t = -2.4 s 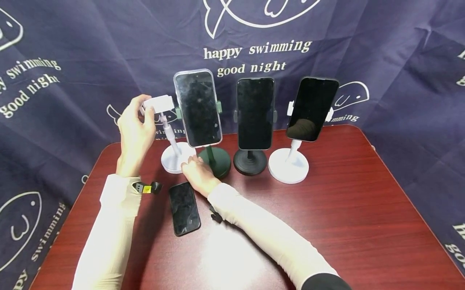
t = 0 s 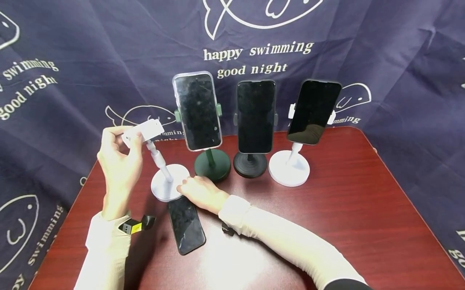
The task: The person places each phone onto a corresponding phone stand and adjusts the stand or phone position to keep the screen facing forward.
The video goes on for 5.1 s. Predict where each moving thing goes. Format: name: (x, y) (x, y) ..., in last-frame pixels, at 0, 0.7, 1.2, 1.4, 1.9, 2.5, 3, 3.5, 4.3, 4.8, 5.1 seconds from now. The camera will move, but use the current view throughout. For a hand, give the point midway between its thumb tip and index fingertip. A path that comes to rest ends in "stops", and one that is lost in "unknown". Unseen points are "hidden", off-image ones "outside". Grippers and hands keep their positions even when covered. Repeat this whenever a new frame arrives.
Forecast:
black smartphone: (187, 226) (187, 226) (187, 226) (187, 226) (187, 226) (187, 226) (187, 231) (184, 232) (189, 237) (194, 236) (196, 237)
left hand: (136, 131) (138, 147) (153, 181) (162, 191) (173, 197) (175, 201) (172, 205) (176, 210) (185, 214) (189, 215) (191, 213)
right hand: (188, 191) (192, 200) (204, 205) (209, 210) (216, 213) (218, 230) (204, 238) (203, 240) (208, 241) (210, 244) (210, 245)

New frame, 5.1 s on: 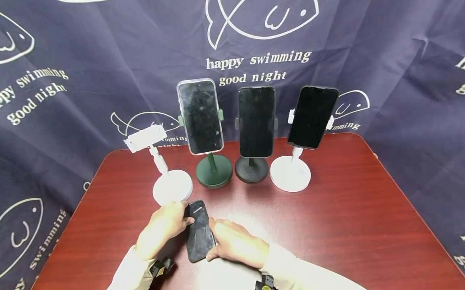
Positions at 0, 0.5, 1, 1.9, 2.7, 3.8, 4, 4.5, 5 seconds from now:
black smartphone: (199, 231) (199, 232) (198, 233) (194, 215) (192, 201) (232, 164) stops
left hand: (193, 217) (192, 219) (191, 216) (186, 192) (178, 189) (227, 187) stops
right hand: (211, 248) (211, 250) (210, 248) (201, 225) (207, 217) (243, 183) (244, 181) (242, 179) (249, 178)

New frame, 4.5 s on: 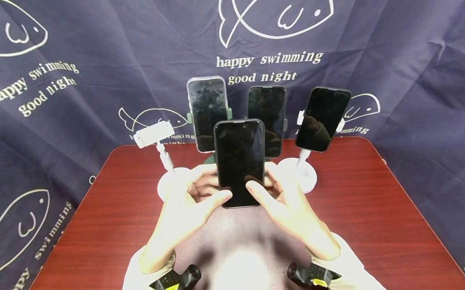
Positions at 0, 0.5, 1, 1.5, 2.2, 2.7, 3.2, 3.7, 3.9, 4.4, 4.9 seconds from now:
pale lavender phone stand: (166, 160) (166, 160) (166, 160) (166, 160) (166, 160) (166, 160) (166, 160) (166, 160) (166, 160) (166, 160) (171, 182)
black smartphone: (240, 164) (240, 164) (238, 165) (229, 162) (227, 160) (221, 157) (207, 156) (188, 163) (181, 167) (170, 157) (163, 141)
left hand: (234, 184) (233, 184) (232, 184) (228, 184) (225, 181) (220, 178) (204, 174) (178, 167) (162, 158) (139, 147) (138, 139)
right hand: (250, 179) (257, 178) (257, 184) (257, 201) (248, 196) (240, 188) (225, 188) (209, 186) (202, 186) (188, 180) (182, 164)

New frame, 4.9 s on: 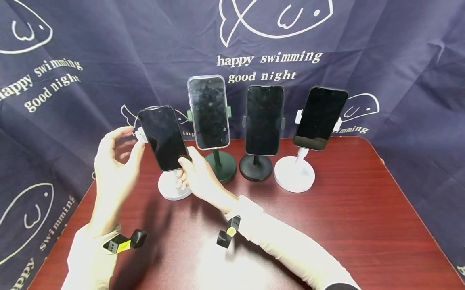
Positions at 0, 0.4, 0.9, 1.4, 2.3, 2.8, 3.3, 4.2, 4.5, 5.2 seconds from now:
pale lavender phone stand: (171, 176) (171, 169) (169, 165) (168, 164) (167, 163) (166, 161) (164, 163) stops
black smartphone: (164, 138) (157, 131) (153, 130) (152, 131) (151, 131) (146, 129) (142, 131) stops
right hand: (182, 161) (176, 153) (173, 152) (172, 150) (171, 151) (171, 144) (167, 136) (163, 133) (163, 134) (169, 134)

